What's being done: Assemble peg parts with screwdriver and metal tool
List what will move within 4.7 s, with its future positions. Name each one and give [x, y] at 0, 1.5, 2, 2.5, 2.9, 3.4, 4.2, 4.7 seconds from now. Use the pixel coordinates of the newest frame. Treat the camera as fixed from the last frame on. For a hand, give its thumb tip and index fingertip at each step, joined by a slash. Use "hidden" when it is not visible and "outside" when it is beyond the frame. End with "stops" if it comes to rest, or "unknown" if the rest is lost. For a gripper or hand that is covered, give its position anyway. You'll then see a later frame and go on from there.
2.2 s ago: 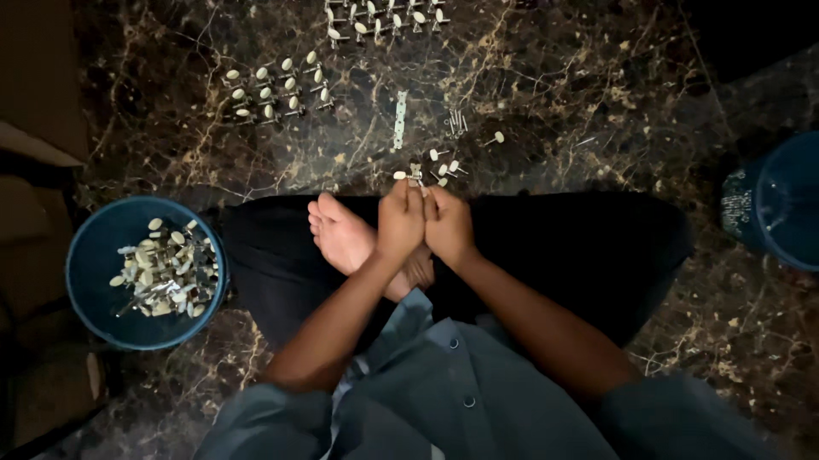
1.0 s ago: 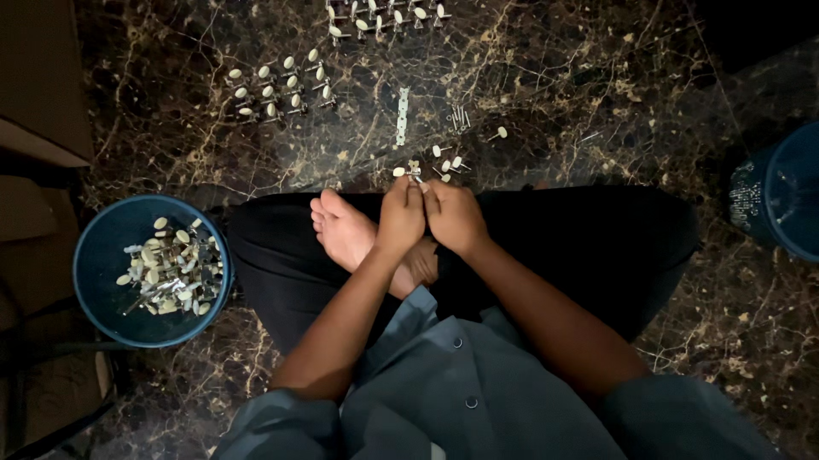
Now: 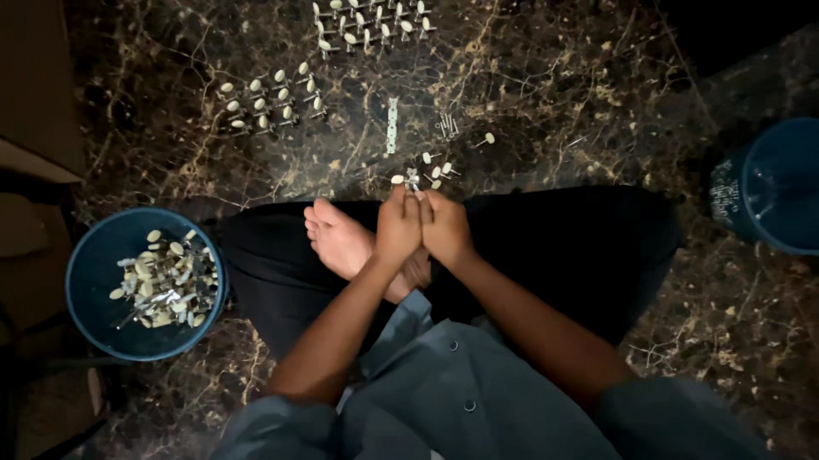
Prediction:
metal tuner plate with cream peg: [412, 179] [406, 176] [429, 202] [425, 203] [418, 199] [416, 194] [388, 181] [394, 184]
silver metal hand tool: [417, 190] [415, 187] [479, 101] [427, 188] [419, 187] [455, 128] hidden hidden
left hand: [412, 195]/[416, 199] [405, 185]/[414, 194] [428, 214]/[441, 228] [426, 218]/[438, 223] [420, 213]/[431, 224] [423, 213]/[433, 211] [389, 193]/[405, 187] [394, 197]/[405, 190]
right hand: [421, 192]/[416, 205] [420, 193]/[414, 204] [485, 115]/[463, 124] [427, 201]/[426, 190] [419, 197]/[414, 189] [465, 146]/[454, 138] [449, 175]/[453, 181] [449, 137]/[445, 129]

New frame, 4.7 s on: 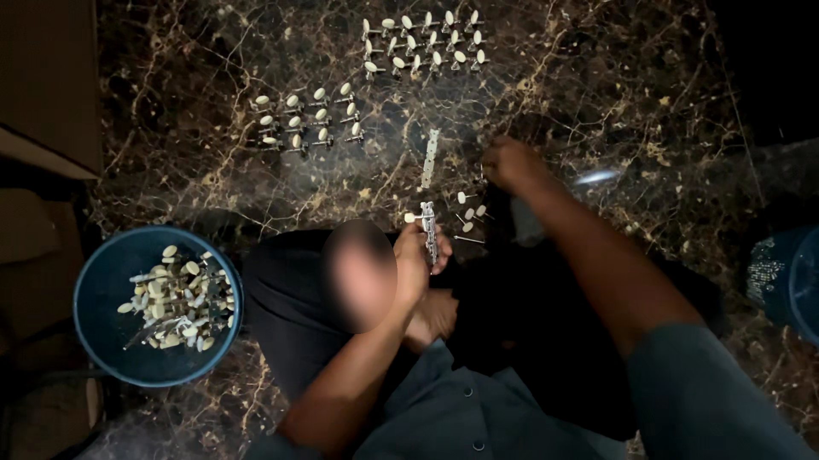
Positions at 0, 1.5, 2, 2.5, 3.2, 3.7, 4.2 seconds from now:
metal tuner plate with cream peg: [427, 221] [435, 220] [438, 213] [442, 216] [449, 215] [430, 212] [431, 210]
left hand: [426, 235]/[438, 229] [434, 237]/[445, 232] [438, 222]/[446, 223] [443, 225]/[449, 226] [448, 227]/[452, 216] [432, 223]/[437, 210] [433, 222]/[437, 210]
right hand: [487, 171]/[484, 162] [483, 166]/[490, 181] [458, 212]/[450, 206] [455, 213]/[449, 204] [454, 205]/[451, 196] [493, 167]/[496, 167] [482, 167]/[485, 166]

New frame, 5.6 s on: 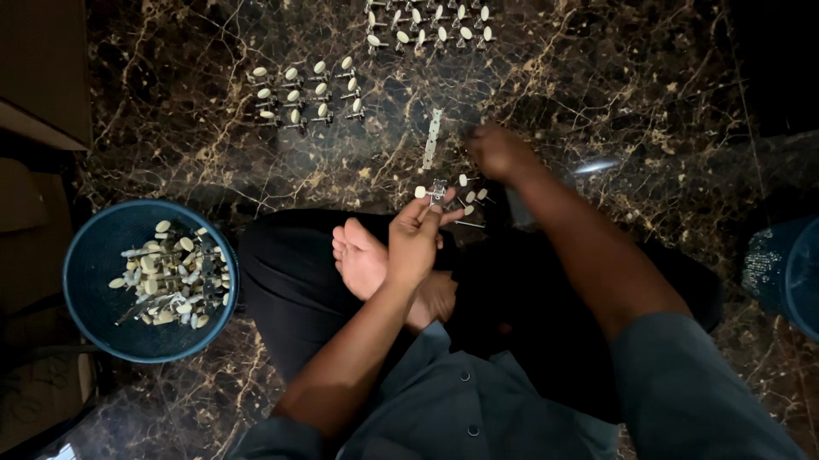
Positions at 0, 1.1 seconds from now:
metal tuner plate with cream peg: [438, 194] [420, 190]

